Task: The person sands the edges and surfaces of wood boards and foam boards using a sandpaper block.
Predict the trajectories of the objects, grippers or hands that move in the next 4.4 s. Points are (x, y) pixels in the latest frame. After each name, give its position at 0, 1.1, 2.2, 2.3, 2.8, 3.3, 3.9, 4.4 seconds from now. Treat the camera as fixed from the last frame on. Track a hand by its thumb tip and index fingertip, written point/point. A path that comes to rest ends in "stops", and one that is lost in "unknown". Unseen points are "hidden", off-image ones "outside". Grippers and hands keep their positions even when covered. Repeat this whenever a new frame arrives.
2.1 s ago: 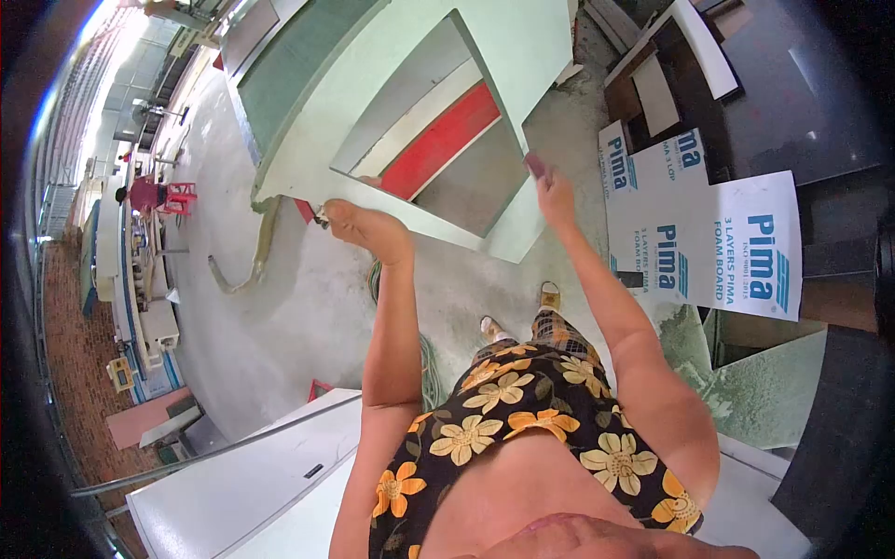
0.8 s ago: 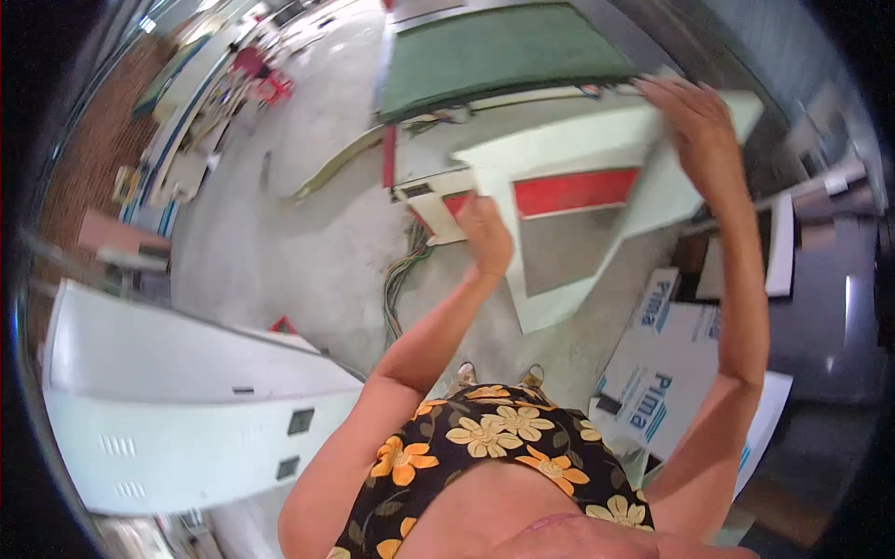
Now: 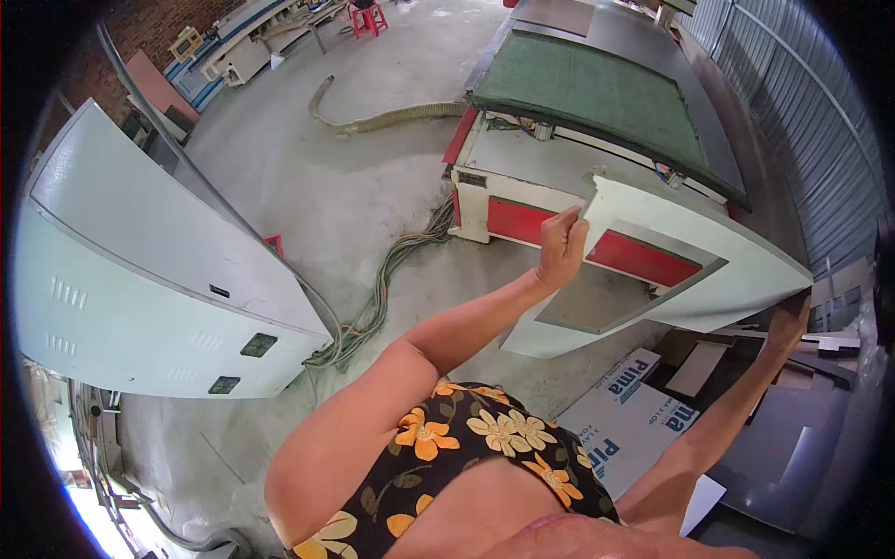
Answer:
pale green board with cutout: (678, 266) (441, 210) (466, 215) (470, 218) (472, 211) (480, 223) (489, 207) (514, 212)
maroon sandpaper block: hidden (606, 154) (559, 243) (558, 240) (566, 254) (588, 262) (543, 339) (568, 288)
left hand: (583, 219)/(593, 224) (569, 131)/(542, 111) (512, 106)/(503, 85) (521, 106)/(507, 81) (538, 119)/(519, 89) (562, 123)/(536, 96) (509, 85)/(492, 65) (571, 95)/(551, 69)
right hand: (805, 300)/(803, 282) (576, 132)/(599, 122) (555, 267)/(569, 220) (559, 248)/(578, 206) (570, 277)/(586, 225) (587, 279)/(609, 237) (542, 345)/(550, 328) (564, 288)/(585, 271)

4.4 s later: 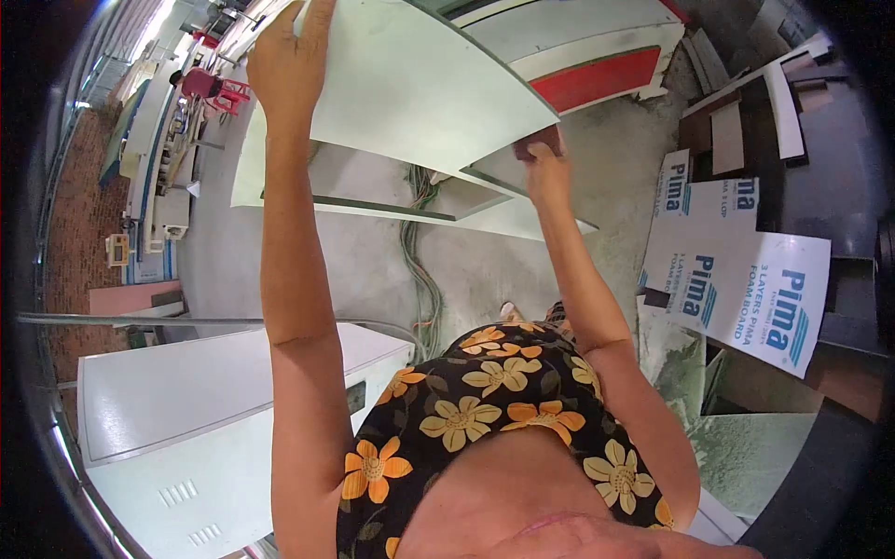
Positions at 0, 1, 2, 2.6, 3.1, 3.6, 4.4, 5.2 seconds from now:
pale green board with cutout: (399, 119) (421, 114) (445, 90) (441, 134) (437, 169) (408, 158) (425, 159) (387, 131)
maroon sandpaper block: (537, 143) (541, 198) (596, 31) (616, 66) (634, 101) (578, 179) (510, 209) (537, 113)
right hand: (532, 145)/(540, 116) (547, 208)/(544, 189) (601, 63)/(594, 12) unknown

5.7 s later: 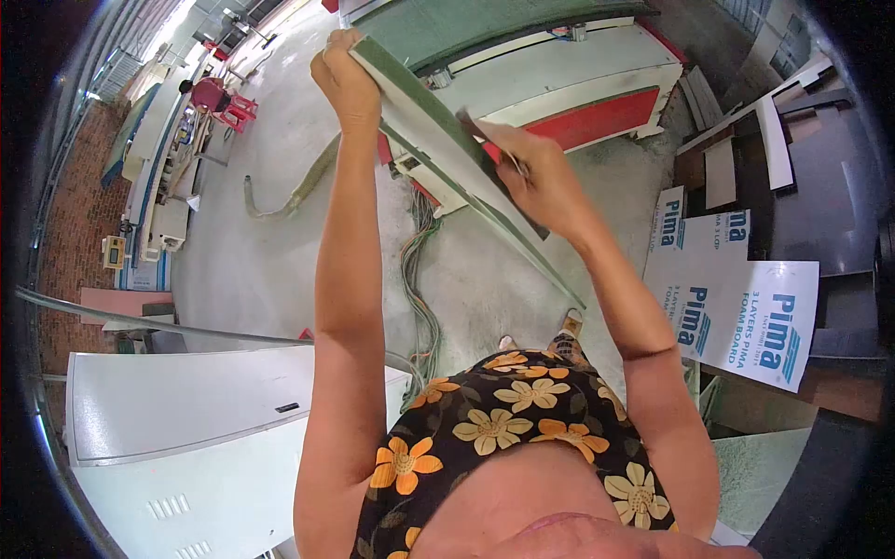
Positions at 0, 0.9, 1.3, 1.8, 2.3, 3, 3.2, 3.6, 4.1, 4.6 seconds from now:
pale green board with cutout: (441, 154) (479, 175) (452, 177) (467, 148) (504, 151) (468, 141) (473, 140) (422, 155) (435, 168) (434, 158)
maroon sandpaper block: (482, 138) (536, 281) (530, 252) (621, 162) (635, 138) (544, 185) (512, 196) (475, 213) (504, 83) (456, 59)
left hand: (336, 33)/(369, 49) (343, 32)/(376, 54) (304, 63)/(338, 66) (382, 13)/(386, 51) outside outside (442, 9)/(452, 4) (368, 73)/(395, 18) (350, 121)/(378, 75) (341, 165)/(375, 106)
right hand: (503, 161)/(469, 118) (547, 266)/(543, 268) (536, 246)/(537, 245) (630, 173)/(627, 157) (619, 149)/(613, 135) (523, 196)/(528, 185) (498, 206)/(504, 190) (480, 228)/(477, 200) (509, 100)/(486, 51) (483, 68)/(433, 43)

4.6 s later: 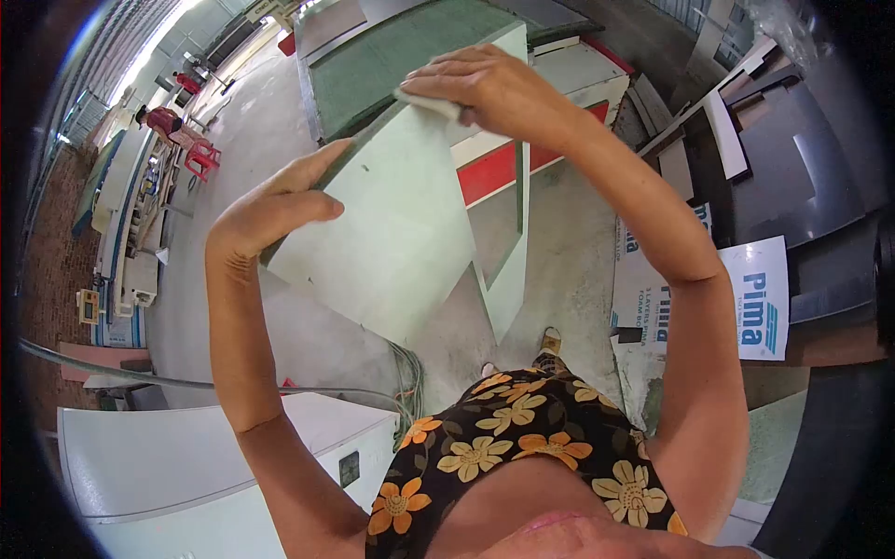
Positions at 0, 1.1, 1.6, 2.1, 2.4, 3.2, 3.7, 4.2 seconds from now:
pale green board with cutout: (420, 196) (432, 213) (433, 214) (431, 212) (426, 216) (436, 208) (464, 186) (452, 188)
maroon sandpaper block: (431, 101) (473, 166) (489, 284) (509, 247) (491, 286) (517, 287) (506, 252) (533, 287)
left hand: (336, 207)/(360, 150) (323, 207)/(340, 148) (330, 204)/(320, 142) (335, 196)/(314, 141) (322, 206)/(307, 146) (367, 109)/(355, 90) (364, 24)/(397, 58) (307, 30)/(343, 72)
right hand: (455, 108)/(410, 87) (482, 187)/(468, 154) (494, 290)/(481, 279) (512, 249)/(507, 241) (494, 293)/(488, 282) (512, 291)/(517, 290) (499, 266)/(502, 242) (531, 293)/(537, 275)

